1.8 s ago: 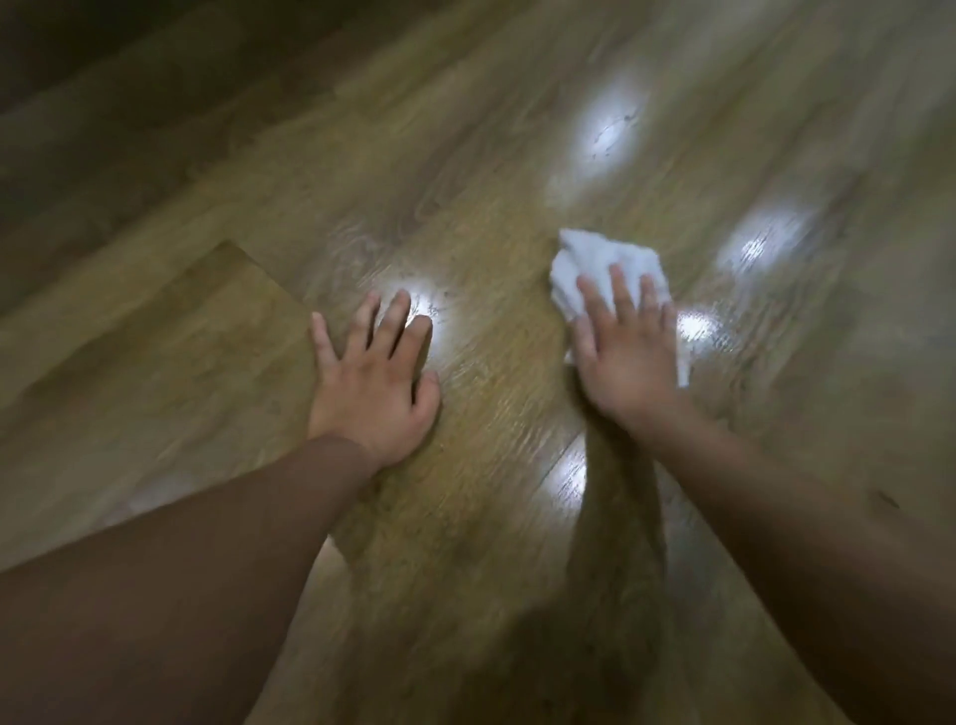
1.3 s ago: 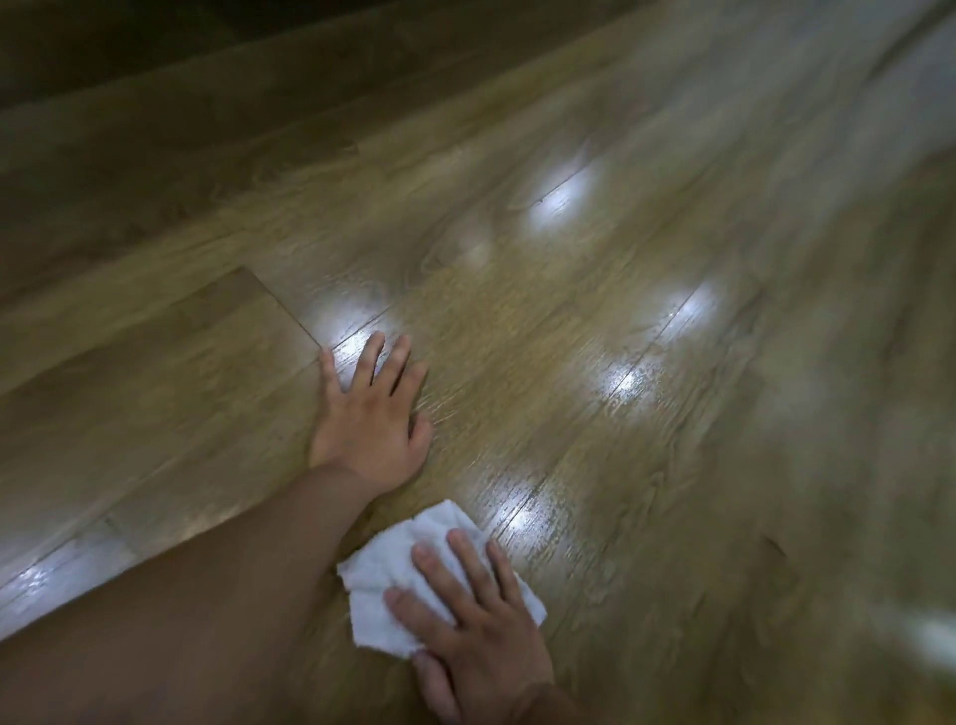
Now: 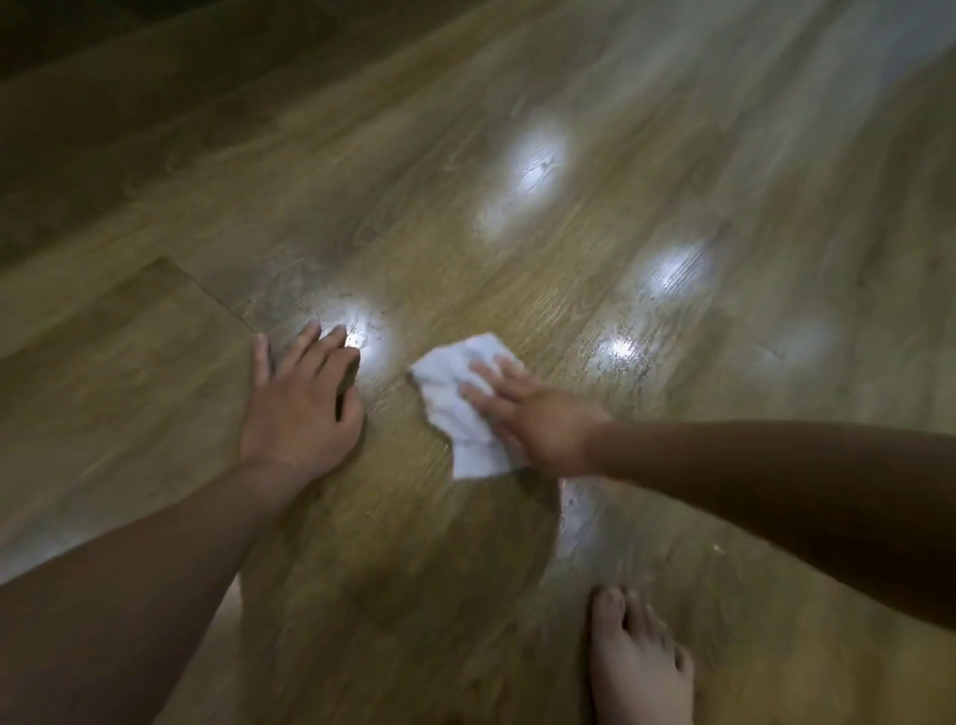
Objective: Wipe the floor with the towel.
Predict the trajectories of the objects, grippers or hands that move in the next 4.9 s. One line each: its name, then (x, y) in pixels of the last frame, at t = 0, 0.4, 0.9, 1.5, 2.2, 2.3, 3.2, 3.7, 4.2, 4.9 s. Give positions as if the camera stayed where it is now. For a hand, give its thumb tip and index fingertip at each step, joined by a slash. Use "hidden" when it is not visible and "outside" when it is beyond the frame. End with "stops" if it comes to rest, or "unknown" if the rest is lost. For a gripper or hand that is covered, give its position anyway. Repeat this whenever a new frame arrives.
white towel: (472, 404) (577, 255) (526, 205) (429, 175) (313, 104) (267, 109) (321, 249) (605, 245) (812, 376) (414, 88)
left hand: (354, 390)/(351, 355) (357, 393)/(349, 362) (346, 371)/(306, 337) (218, 319)/(169, 293) (219, 312)/(179, 297) (222, 314)/(182, 299) (223, 316)/(173, 303) (497, 259)/(478, 230) (512, 263)/(491, 232) (513, 255)/(486, 222)
right hand: (511, 405)/(481, 356) (556, 299)/(552, 258) (540, 236)/(532, 202) (437, 200)/(431, 163) (309, 129)/(306, 91) (256, 140)/(251, 93) (366, 256)/(339, 217) (588, 269)/(605, 245) (774, 385)/(800, 390) (396, 105)/(401, 77)

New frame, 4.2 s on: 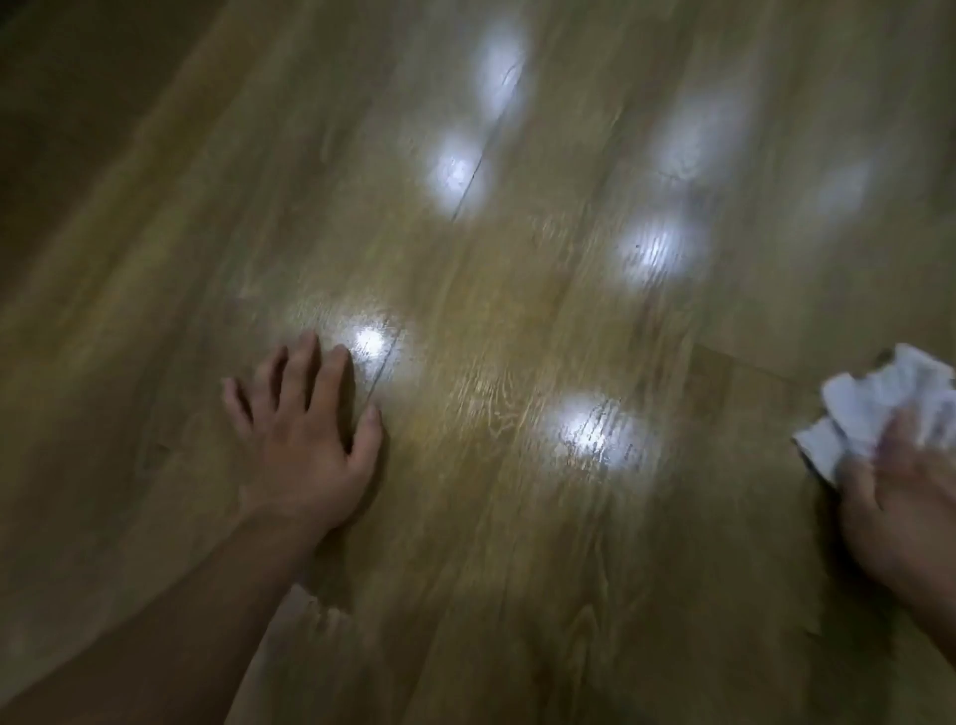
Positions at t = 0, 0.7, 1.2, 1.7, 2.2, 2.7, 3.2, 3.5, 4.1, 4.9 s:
white towel: (884, 414) (170, 181) (666, 240) outside outside outside outside (799, 261) (405, 69) (201, 45)
left hand: (373, 407)/(342, 355) (365, 404)/(327, 349) (376, 409)/(336, 349) (673, 531)/(698, 378) (677, 526)/(721, 355) (684, 525)/(709, 357) (645, 373)/(687, 284) (522, 270)/(574, 169) (296, 219)/(287, 53) (220, 89)/(206, 76)
right hand: (822, 449)/(869, 423) (149, 223)/(153, 167) (664, 285)/(698, 244) outside outside outside outside (739, 285)/(781, 240) (371, 96)/(385, 71) (229, 93)/(162, 59)

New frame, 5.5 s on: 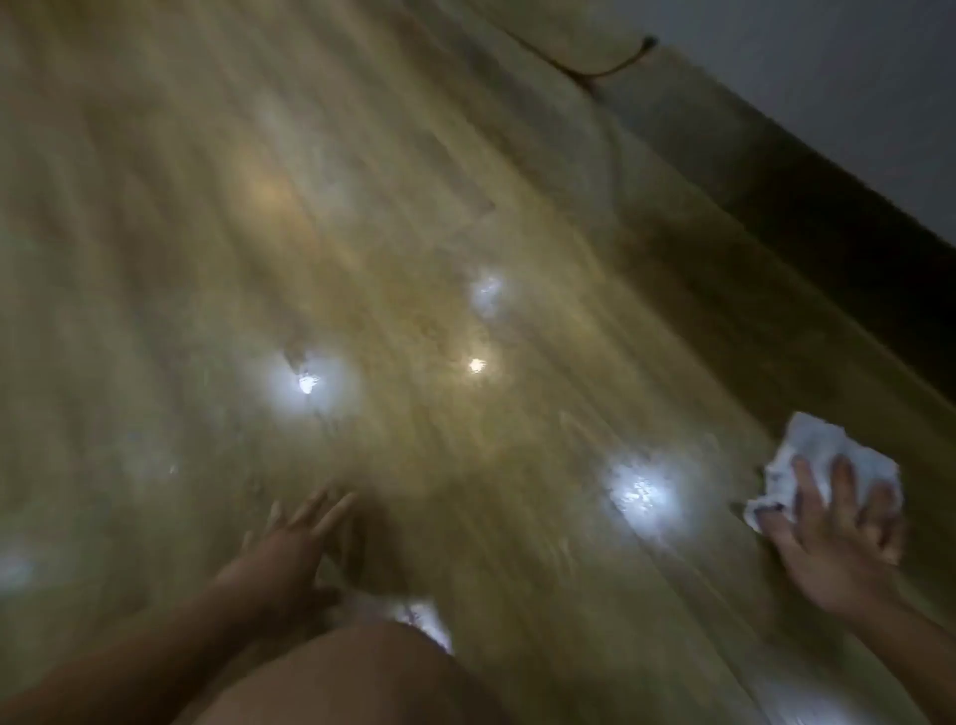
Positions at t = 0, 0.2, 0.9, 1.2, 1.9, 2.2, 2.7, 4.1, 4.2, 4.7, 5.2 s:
white towel: (826, 478) (766, 461) (478, 581) (305, 653) (330, 628) (245, 543) outside outside outside outside (200, 594)
left hand: (346, 589)/(353, 478) (258, 664)/(250, 538) (291, 630)/(269, 578) (291, 632)/(269, 582) (248, 660)/(252, 593) outside outside outside outside outside outside
right hand: (760, 504)/(793, 466) (707, 506)/(739, 463) unknown

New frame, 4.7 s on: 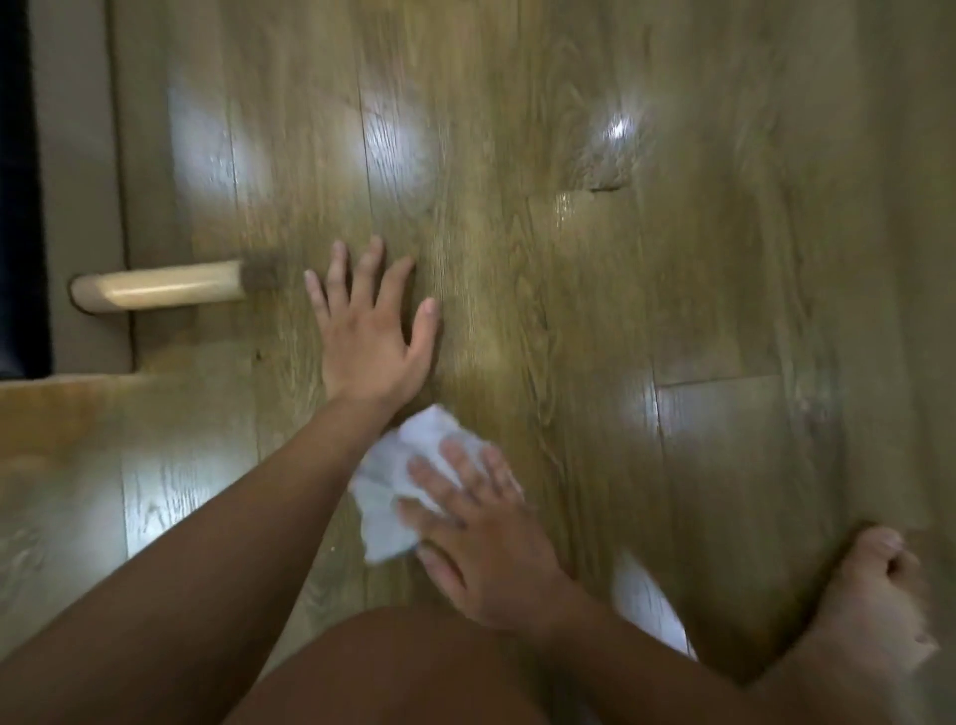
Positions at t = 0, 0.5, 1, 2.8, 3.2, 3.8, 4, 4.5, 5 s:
white towel: (421, 481) (676, 206) (258, 27) hidden (548, 23) outside outside outside outside
left hand: (427, 296)/(404, 261) (392, 264)/(389, 256) (366, 231)/(323, 196) unknown
right hand: (448, 523)/(425, 483) (647, 269)/(647, 227) (251, 76)/(215, 41) unknown

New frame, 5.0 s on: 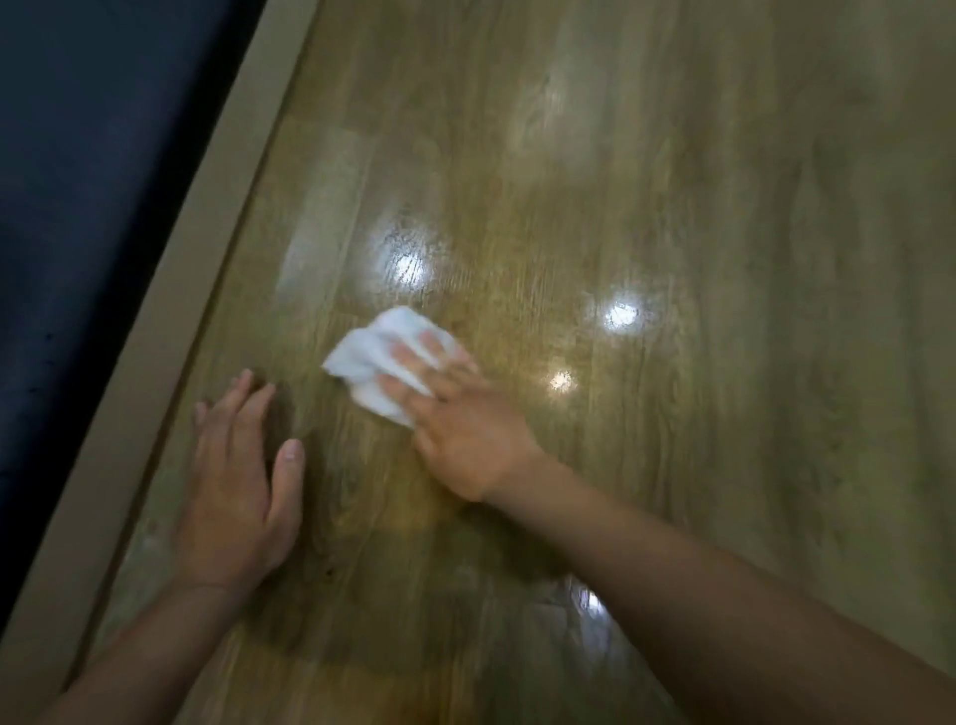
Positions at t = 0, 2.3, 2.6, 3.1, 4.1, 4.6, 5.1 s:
white towel: (396, 363) hidden (493, 411) (739, 629) outside outside outside
left hand: (290, 444)/(267, 393) (419, 239)/(403, 187) (438, 293)/(434, 242) (591, 591)/(588, 480) outside outside outside/(883, 618)

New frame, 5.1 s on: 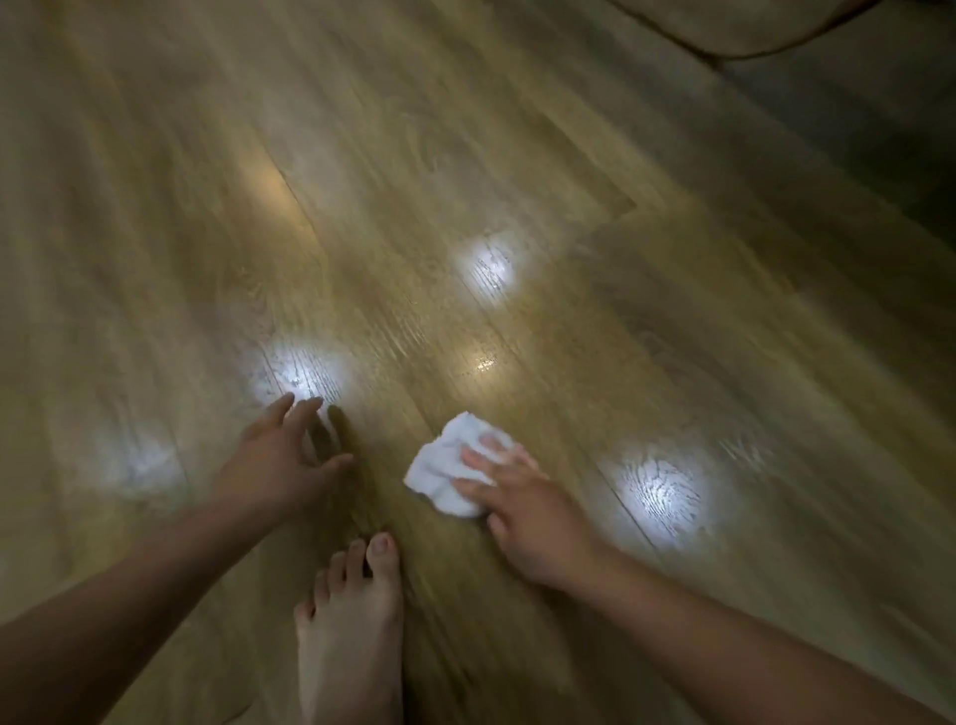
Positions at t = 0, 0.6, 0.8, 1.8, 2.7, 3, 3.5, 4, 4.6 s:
white towel: (465, 465) (702, 235) (426, 325) (428, 241) (375, 263) (342, 243) (293, 214) (272, 177) (520, 37)
left hand: (353, 458)/(319, 396) (318, 321)/(294, 286) (327, 313)/(311, 294) (301, 297)/(288, 276) (278, 294)/(265, 276) (314, 310)/(297, 294) (304, 312)/(294, 314) (278, 314)/(277, 305) (290, 190)/(254, 157)
right hand: (519, 501)/(463, 477) (682, 278)/(682, 238) (425, 365)/(410, 344) (463, 264)/(430, 248) (429, 259)/(402, 237) unknown

